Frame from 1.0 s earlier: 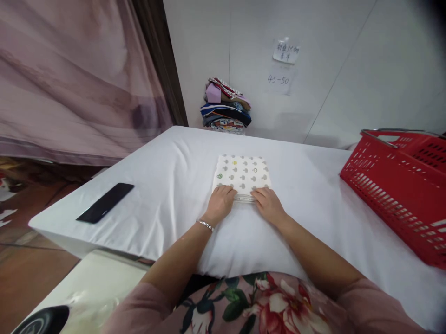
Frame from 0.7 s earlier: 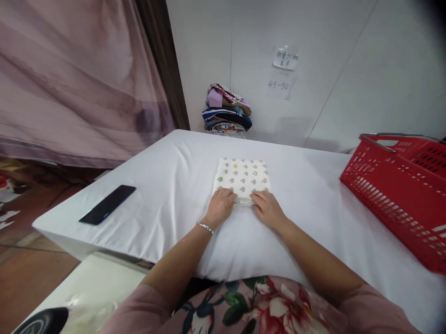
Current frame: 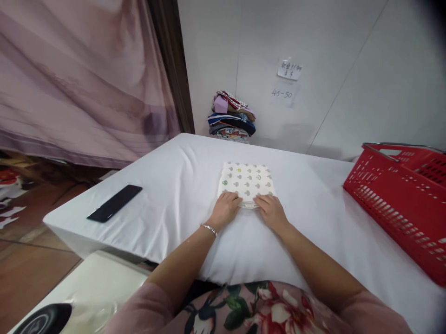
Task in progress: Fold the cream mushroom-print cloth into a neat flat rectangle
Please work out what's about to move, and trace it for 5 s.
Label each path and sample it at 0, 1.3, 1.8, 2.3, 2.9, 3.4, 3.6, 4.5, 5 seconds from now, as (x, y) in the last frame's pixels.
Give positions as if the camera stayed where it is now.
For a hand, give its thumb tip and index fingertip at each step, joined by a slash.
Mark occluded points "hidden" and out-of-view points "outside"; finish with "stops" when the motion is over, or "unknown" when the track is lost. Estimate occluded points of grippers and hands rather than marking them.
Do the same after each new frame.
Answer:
cream mushroom-print cloth: (246, 184) (252, 184) (252, 185) (253, 184) (241, 192) stops
right hand: (262, 206)/(252, 200) (253, 205)/(249, 197) (251, 214)/(249, 198) (254, 213)/(248, 200) (262, 220)/(245, 208) (245, 187)/(247, 176) (246, 186)/(248, 178) (253, 182)/(257, 173) (256, 183)/(261, 181)

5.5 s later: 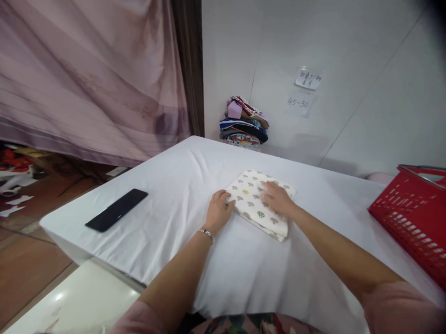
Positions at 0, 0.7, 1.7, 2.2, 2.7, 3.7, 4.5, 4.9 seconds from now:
cream mushroom-print cloth: (259, 200) (262, 199) (259, 199) (257, 202) (259, 205) (250, 210) (246, 192) (249, 190)
left hand: (232, 201)/(232, 196) (226, 203)/(229, 191) (219, 199)/(226, 191) (242, 207)/(244, 202) (236, 203)/(236, 195) (238, 186)/(231, 183) (236, 178)/(239, 171) (248, 210)/(247, 205)
right hand: (263, 197)/(262, 186) (272, 235)/(264, 219) (272, 238)/(263, 223) (279, 189)/(276, 183) (275, 192)/(279, 190) (279, 236)/(279, 247) (281, 208)/(278, 202) (268, 211)/(263, 209)

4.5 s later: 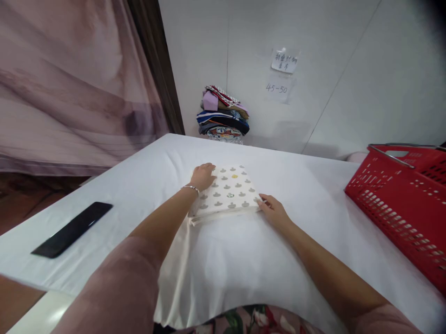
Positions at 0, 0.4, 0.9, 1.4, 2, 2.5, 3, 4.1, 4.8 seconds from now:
left hand: (214, 176)/(216, 168) (224, 209)/(224, 204) (228, 208)/(231, 206) (221, 209)/(229, 205) (229, 210)/(231, 210) (228, 208)/(230, 209) (227, 207)/(229, 211) (206, 193)/(203, 188) (228, 208)/(230, 206)
right hand: (259, 202)/(258, 196) (246, 208)/(241, 205) (248, 204)/(243, 204) (247, 204)/(243, 203) (248, 204)/(243, 203) (246, 207)/(242, 203) (248, 204)/(243, 205) (256, 205)/(252, 206) (248, 211)/(244, 209)

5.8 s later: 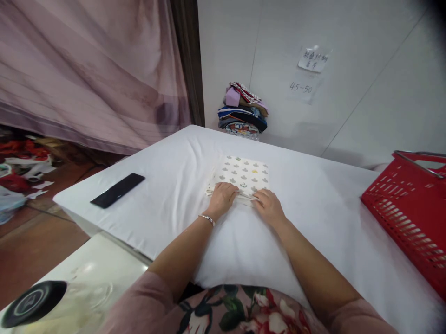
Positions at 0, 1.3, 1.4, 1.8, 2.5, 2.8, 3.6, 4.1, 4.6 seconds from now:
left hand: (237, 192)/(239, 191) (238, 194)/(239, 190) (237, 193)/(240, 190) (236, 193)/(239, 191) (241, 197)/(241, 192) (240, 196)/(241, 191) (223, 193)/(233, 186) (216, 189)/(226, 184) (211, 189)/(221, 181)

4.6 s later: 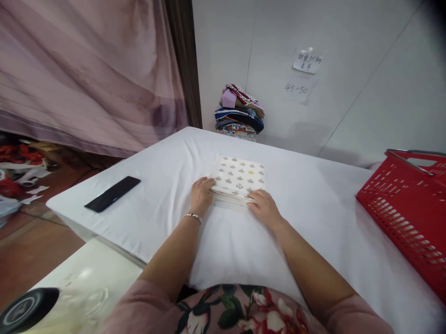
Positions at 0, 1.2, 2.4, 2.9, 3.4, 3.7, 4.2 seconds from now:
left hand: (207, 190)/(218, 183) (230, 190)/(233, 188) (225, 187)/(228, 188) (213, 182)/(213, 178) (205, 182)/(205, 175) stops
right hand: (250, 202)/(246, 197) (253, 200)/(249, 198) (265, 203)/(265, 208) (267, 201)/(265, 204) (265, 199)/(265, 203) (264, 198)/(262, 200) (250, 208)/(249, 191)

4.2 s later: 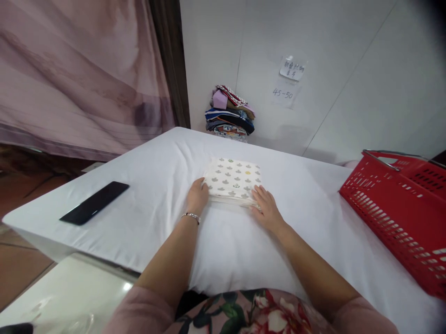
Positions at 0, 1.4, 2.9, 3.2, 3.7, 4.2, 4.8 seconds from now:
left hand: (204, 185)/(204, 178) (215, 188)/(212, 183) (220, 195)/(231, 191) (219, 195)/(229, 195) (230, 199)/(236, 193) (231, 196)/(234, 192) (231, 194)/(234, 192)
right hand: (251, 208)/(249, 191) (269, 194)/(270, 190) (257, 200)/(253, 197) (256, 201)/(251, 197) (256, 200)/(252, 196) (256, 198)/(251, 196) (254, 196)/(251, 194)

